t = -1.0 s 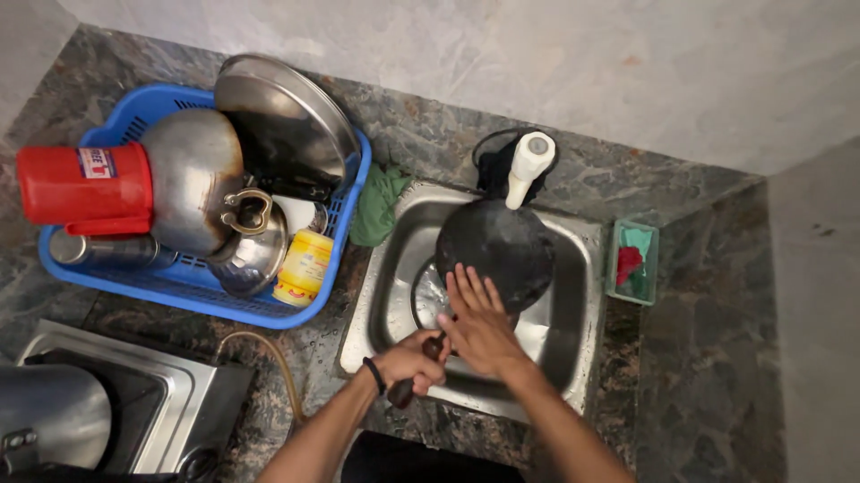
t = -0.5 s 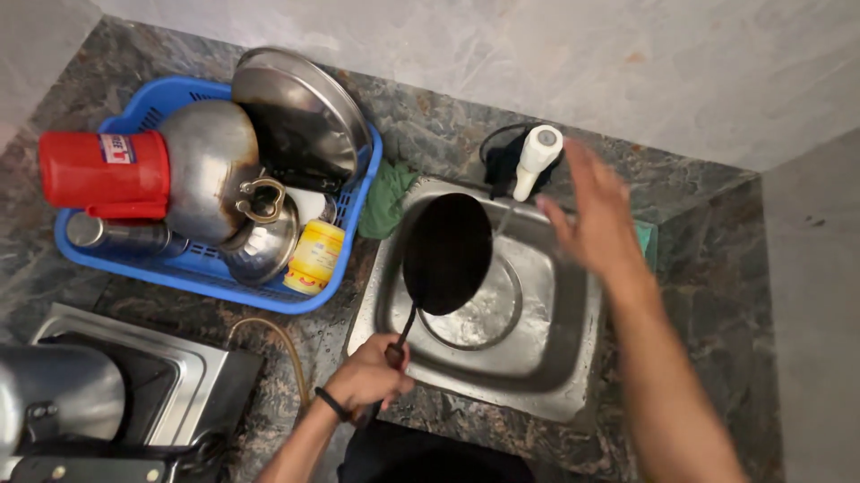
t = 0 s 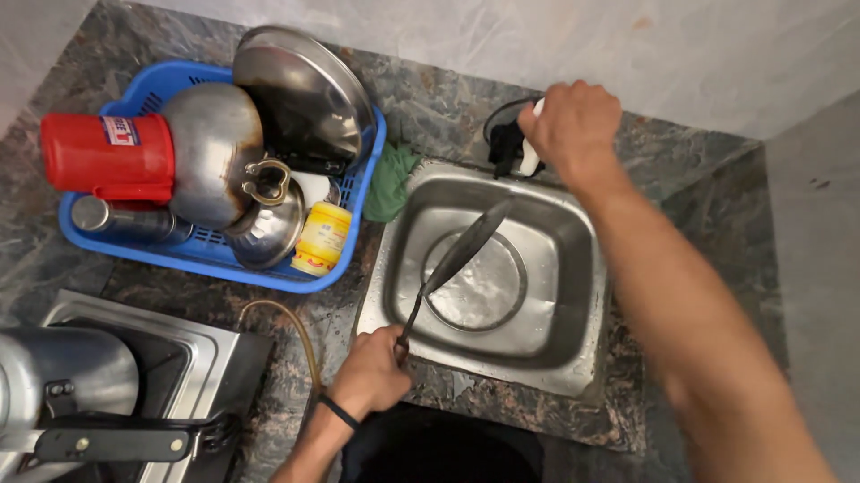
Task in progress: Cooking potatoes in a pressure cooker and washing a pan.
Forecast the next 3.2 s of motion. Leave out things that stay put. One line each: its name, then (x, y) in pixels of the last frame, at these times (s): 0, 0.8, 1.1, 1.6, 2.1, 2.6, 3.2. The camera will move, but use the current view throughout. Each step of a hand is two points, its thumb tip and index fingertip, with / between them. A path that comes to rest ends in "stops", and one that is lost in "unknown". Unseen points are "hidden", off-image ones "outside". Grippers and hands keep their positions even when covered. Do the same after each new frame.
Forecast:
flat black pan with handle: (465, 248) (452, 249) (447, 247) (465, 258) (462, 268) (456, 277) (471, 340)
left hand: (404, 371)/(409, 349) (394, 376)/(396, 357) (396, 375)/(397, 357) (409, 374)/(414, 362) (408, 368)/(408, 351) (419, 402)/(416, 381) (413, 447)/(412, 433)
right hand: (523, 108)/(555, 105) (556, 208)/(534, 226) (509, 302)/(500, 278) (528, 300)/(520, 289) (543, 310)/(535, 292) (525, 323)/(518, 309) (571, 288)/(565, 267)

